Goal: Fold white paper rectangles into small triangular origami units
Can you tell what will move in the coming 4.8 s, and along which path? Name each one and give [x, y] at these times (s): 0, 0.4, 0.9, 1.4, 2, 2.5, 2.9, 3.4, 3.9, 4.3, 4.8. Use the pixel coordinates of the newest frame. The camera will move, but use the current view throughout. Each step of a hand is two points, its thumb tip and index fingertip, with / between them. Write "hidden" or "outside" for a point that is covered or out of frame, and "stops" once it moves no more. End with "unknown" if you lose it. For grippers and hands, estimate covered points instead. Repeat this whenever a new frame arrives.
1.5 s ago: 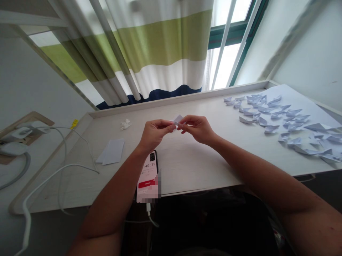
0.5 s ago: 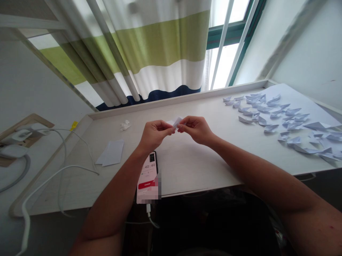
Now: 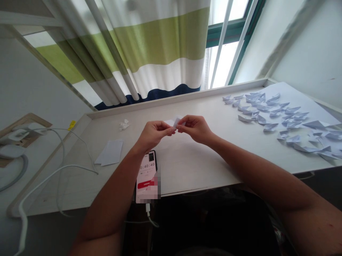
small folded white paper: [176, 123] [176, 124] [179, 126] [177, 124] [177, 126] [179, 128] [180, 123] [174, 128] [174, 126] [173, 129] [174, 134]
left hand: [178, 129]/[173, 130] [179, 130]/[168, 125] [179, 130]/[177, 134] [178, 128]/[175, 129] [179, 131]/[175, 135] [178, 133]/[177, 136] [172, 121]/[175, 133] [170, 126]/[169, 134] [177, 127]/[174, 128] [172, 127]/[174, 129] [176, 129]/[175, 131]
right hand: [175, 128]/[178, 127] [174, 128]/[178, 127] [174, 130]/[175, 122] [175, 129]/[178, 133] [175, 130]/[179, 136] [173, 133]/[178, 135] [176, 124]/[178, 129] [173, 133]/[172, 128] [172, 135]/[172, 126] [174, 131]/[171, 132] [175, 129]/[178, 136]

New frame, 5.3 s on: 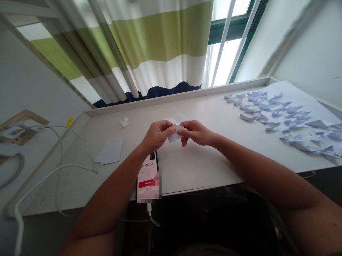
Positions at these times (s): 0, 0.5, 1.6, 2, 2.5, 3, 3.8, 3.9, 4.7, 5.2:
small folded white paper: [175, 134] [174, 127] [174, 128] [175, 128] [175, 127] [176, 125] [177, 127] [178, 126] [176, 127] [176, 122]
left hand: [179, 127]/[176, 132] [176, 122]/[172, 126] [180, 134]/[179, 124] [180, 135]/[179, 123] [180, 132]/[179, 122] [179, 128]/[178, 120] [178, 123]/[178, 123] [180, 127]/[179, 122] [181, 129]/[177, 125] [175, 123]/[174, 121]
right hand: [176, 132]/[181, 137] [176, 130]/[175, 120] [177, 132]/[177, 128] [178, 131]/[177, 127] [177, 133]/[177, 127] [177, 131]/[178, 124] [177, 128]/[178, 125] [177, 127]/[178, 125] [175, 127]/[180, 130] [179, 123]/[178, 124]

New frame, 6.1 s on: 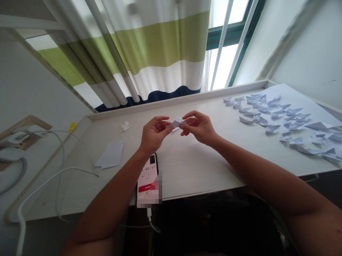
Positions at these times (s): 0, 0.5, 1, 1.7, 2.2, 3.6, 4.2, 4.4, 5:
small folded white paper: [176, 124] [177, 126] [176, 126] [179, 133] [178, 127] [176, 132] [175, 126] [175, 125] [175, 127]
left hand: [176, 128]/[170, 119] [179, 130]/[176, 129] [178, 129]/[177, 130] [177, 133]/[178, 127] [176, 129]/[172, 126] [181, 135]/[176, 138] [177, 129]/[177, 127] [178, 129]/[177, 127] [179, 129]/[174, 128]
right hand: [178, 128]/[182, 121] [176, 129]/[177, 130] [175, 131]/[175, 128] [175, 137]/[176, 133] [175, 133]/[177, 127] [172, 135]/[178, 136] [177, 128]/[178, 128] [178, 127]/[176, 125] [176, 126]/[179, 128]

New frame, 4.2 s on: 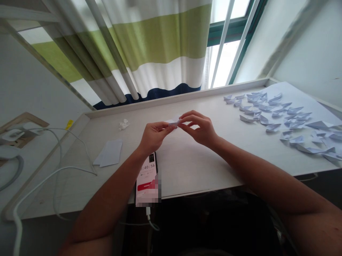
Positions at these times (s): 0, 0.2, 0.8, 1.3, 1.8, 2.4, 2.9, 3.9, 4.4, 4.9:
left hand: [177, 127]/[177, 125] [178, 127]/[177, 125] [179, 127]/[174, 126] [179, 128]/[176, 125] [178, 129]/[177, 125] [179, 130]/[177, 126] [179, 129]/[175, 129] [177, 127]/[170, 124] [174, 125]/[170, 123] [174, 125]/[172, 120]
right hand: [176, 126]/[178, 126] [178, 125]/[176, 123] [175, 124]/[179, 126] [174, 127]/[177, 125] [176, 129]/[177, 131] [174, 130]/[177, 135] [175, 129]/[176, 129] [178, 127]/[178, 128] [179, 122]/[178, 124] [179, 122]/[178, 123]

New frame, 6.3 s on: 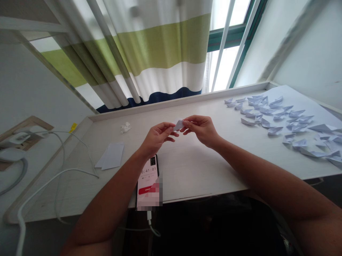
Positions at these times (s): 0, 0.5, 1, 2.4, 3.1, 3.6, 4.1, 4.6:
right hand: [182, 123]/[182, 124] [183, 121]/[183, 122] [180, 125]/[180, 126] [179, 127]/[181, 130] [178, 130]/[182, 132] [178, 130]/[181, 132] [179, 131]/[179, 138] [176, 136]/[175, 133]

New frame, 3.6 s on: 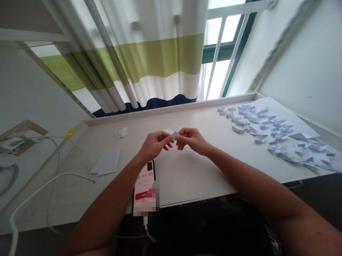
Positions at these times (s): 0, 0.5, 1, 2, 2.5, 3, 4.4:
left hand: [176, 137]/[174, 140] [175, 138]/[171, 141] [175, 137]/[168, 136] [175, 144]/[175, 135] [175, 140]/[176, 133] [177, 140]/[174, 128] [179, 144]/[175, 134]

